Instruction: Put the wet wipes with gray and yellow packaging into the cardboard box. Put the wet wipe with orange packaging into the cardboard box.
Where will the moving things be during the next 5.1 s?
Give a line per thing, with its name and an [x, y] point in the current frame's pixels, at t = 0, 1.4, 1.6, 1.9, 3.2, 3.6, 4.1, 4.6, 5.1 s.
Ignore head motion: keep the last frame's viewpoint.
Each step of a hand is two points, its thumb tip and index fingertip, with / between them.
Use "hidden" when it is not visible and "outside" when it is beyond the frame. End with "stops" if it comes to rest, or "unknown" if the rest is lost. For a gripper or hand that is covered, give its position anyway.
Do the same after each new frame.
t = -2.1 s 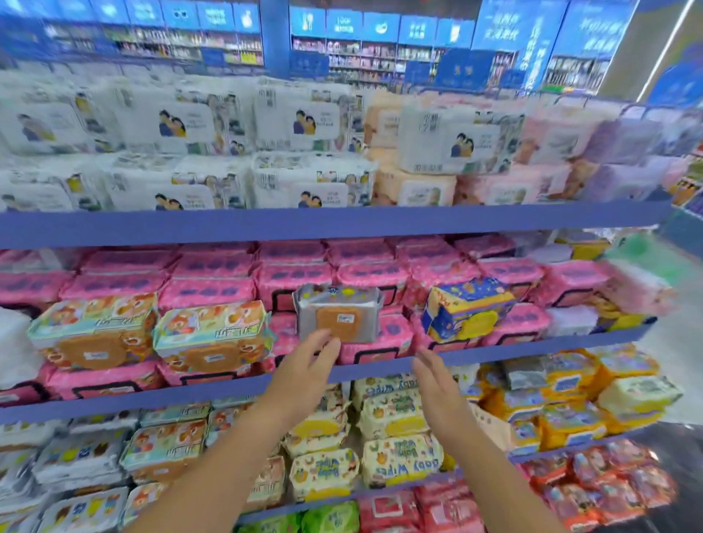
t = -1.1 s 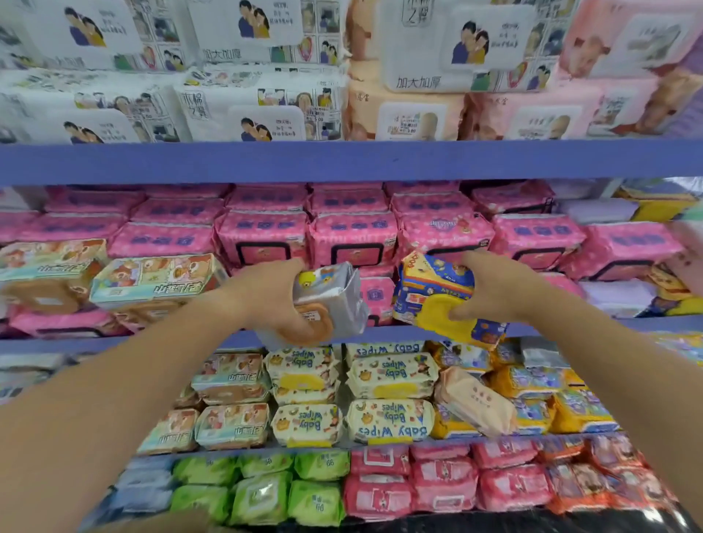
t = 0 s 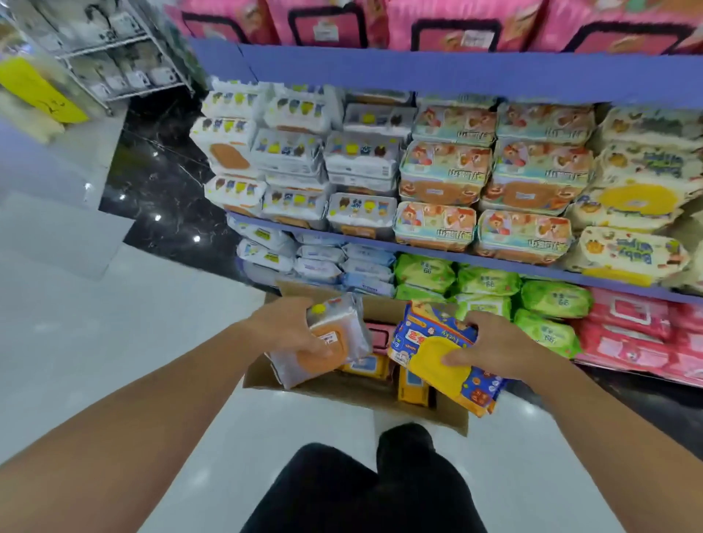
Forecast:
gray wipes pack with brown lid: [322, 341] [320, 355] [318, 356] [315, 350] stops
blue wipes pack with yellow lid: [445, 359] [372, 372] [370, 367] [360, 361] stops
orange cartoon bear wipes pack: outside outside outside outside outside outside outside outside [308, 267]
orange cartoon bear wipes pack: outside outside outside outside outside outside outside outside [433, 308]
left hand: [335, 354]/[320, 322] [323, 351]/[298, 351] [326, 347]/[321, 363] [327, 354]/[325, 359] [313, 158]/[325, 162] outside outside [482, 11]/outside [309, 297]/[309, 230]
right hand: [436, 361]/[454, 331] [373, 364]/[400, 376] [370, 354]/[396, 367] [361, 360]/[377, 361] [386, 212]/[408, 202] outside outside outside [429, 338]/[462, 307]

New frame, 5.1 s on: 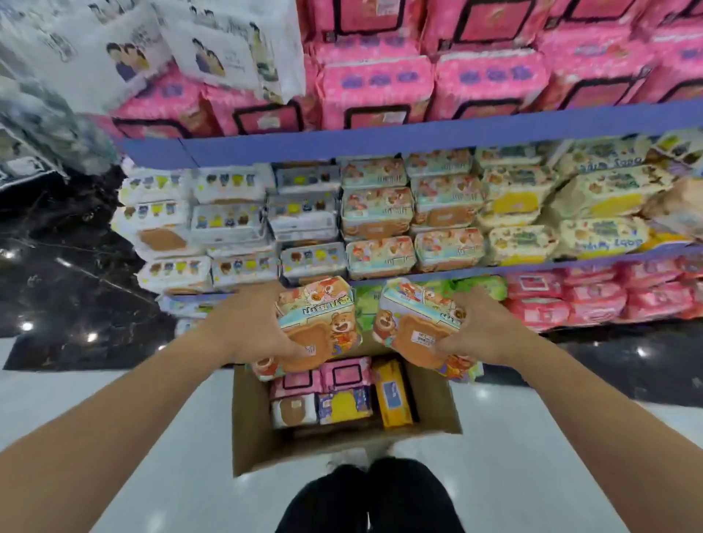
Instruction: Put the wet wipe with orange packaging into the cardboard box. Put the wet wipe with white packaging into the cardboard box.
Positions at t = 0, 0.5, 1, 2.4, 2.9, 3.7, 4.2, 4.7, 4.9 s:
orange cartoon bear wipes pack: [310, 326] [289, 412] [301, 387] [286, 384] stops
orange cartoon bear wipes pack: [424, 327] [374, 402] [349, 382] [341, 377] stops
white wipes pack with family picture: [93, 49] hidden hidden hidden hidden outside [103, 30] [192, 336] [247, 405]
white wipes pack with family picture: [233, 44] hidden hidden hidden hidden [215, 21] [227, 49] [318, 332] [346, 388]
left hand: [321, 353]/[292, 293] [297, 423]/[275, 398] [292, 394]/[284, 369] [300, 382]/[297, 376] [256, 324]/[255, 322] outside [112, 77]/[44, 25] [178, 378]/[161, 337] [242, 420]/[227, 401]
right hand: [430, 354]/[443, 319] [367, 409]/[377, 386] [349, 385]/[353, 364] [334, 382]/[344, 378] [320, 342]/[329, 338] outside [228, 80]/[269, 28] [319, 352]/[347, 316] [346, 399]/[364, 377]

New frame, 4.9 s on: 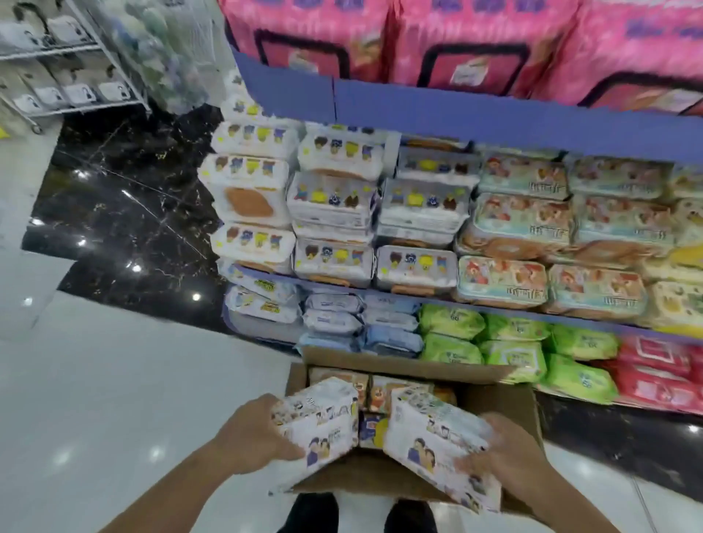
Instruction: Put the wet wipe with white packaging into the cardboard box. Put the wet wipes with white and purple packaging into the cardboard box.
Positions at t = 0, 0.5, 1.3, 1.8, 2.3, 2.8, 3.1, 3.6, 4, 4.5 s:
white wipes pack with family picture: [316, 431] [328, 456] [328, 431] [342, 430] stops
white wipes pack with family picture: [442, 445] [397, 459] [395, 435] [399, 443] stops
left hand: [312, 454]/[292, 417] [337, 457]/[328, 436] [323, 414]/[308, 419] [373, 405]/[373, 416] [451, 329]/[437, 331] unknown
right hand: [447, 467]/[468, 438] [401, 461]/[415, 431] [407, 440]/[414, 429] [416, 423]/[416, 426] [495, 347]/[479, 339] unknown

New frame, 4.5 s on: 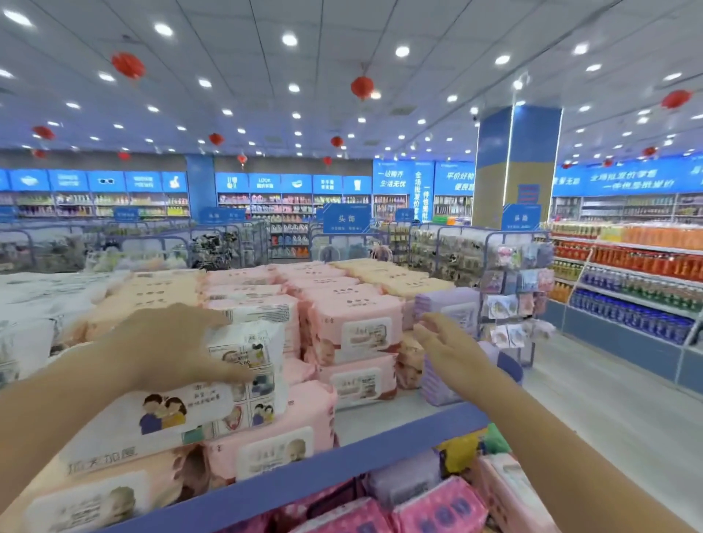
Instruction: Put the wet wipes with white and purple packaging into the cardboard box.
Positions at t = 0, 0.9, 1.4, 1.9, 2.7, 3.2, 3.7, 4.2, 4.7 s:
large white wipes pack with family picture: [181, 390] [304, 366] hidden hidden hidden hidden hidden hidden hidden
purple wipes pack: [448, 311] [451, 307] outside hidden hidden hidden hidden hidden hidden
left hand: [264, 372]/[237, 313] [373, 323]/[341, 291] unknown
right hand: [416, 323]/[416, 311] [459, 332]/[463, 298] outside unknown

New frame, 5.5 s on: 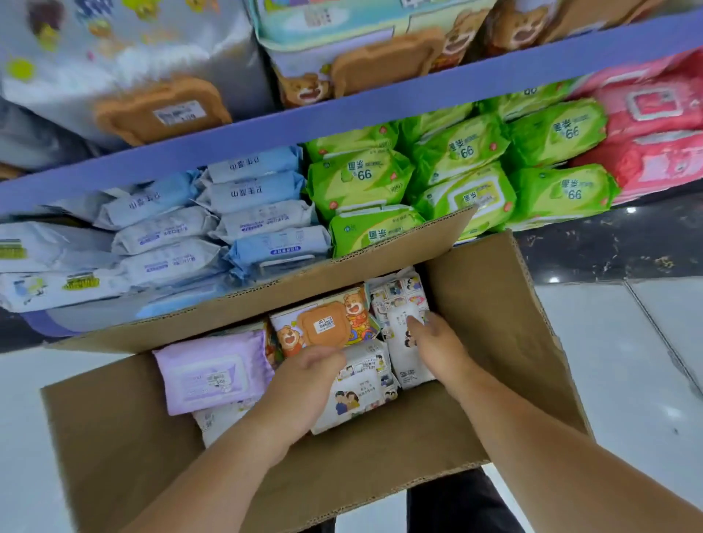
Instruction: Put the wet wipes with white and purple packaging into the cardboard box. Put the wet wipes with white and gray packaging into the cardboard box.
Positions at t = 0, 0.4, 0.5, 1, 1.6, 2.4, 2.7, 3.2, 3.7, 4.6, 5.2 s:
white wipes pack with brown lid: hidden hidden hidden outside outside outside outside hidden hidden hidden [226, 456]
gray wipes pack with brown lid: hidden hidden hidden outside outside outside outside outside hidden outside [358, 409]
left hand: [344, 346]/[349, 351] [364, 197]/[384, 225] unknown
right hand: [410, 315]/[420, 309] [543, 278]/[500, 277] unknown

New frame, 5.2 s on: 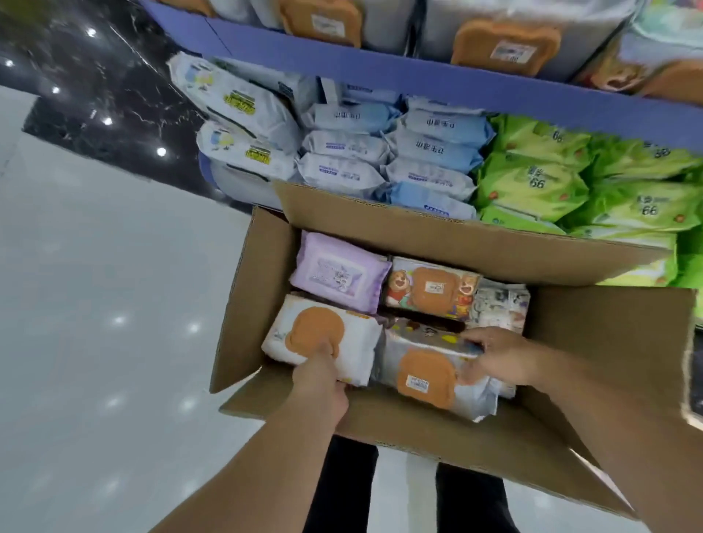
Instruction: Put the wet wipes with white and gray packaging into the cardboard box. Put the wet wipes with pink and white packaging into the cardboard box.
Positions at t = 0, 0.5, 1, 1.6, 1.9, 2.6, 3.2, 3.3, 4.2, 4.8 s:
white wipes pack with brown lid: [322, 339] [322, 328] [325, 352] outside hidden hidden hidden hidden hidden hidden
gray wipes pack with brown lid: [435, 368] [422, 366] [435, 376] [469, 417] [469, 417] hidden hidden hidden hidden hidden
left hand: [327, 344]/[328, 348] [351, 336]/[347, 352] [384, 380]/[360, 345] unknown
right hand: [456, 379]/[452, 344] [449, 359]/[475, 342] [458, 381]/[484, 355] unknown

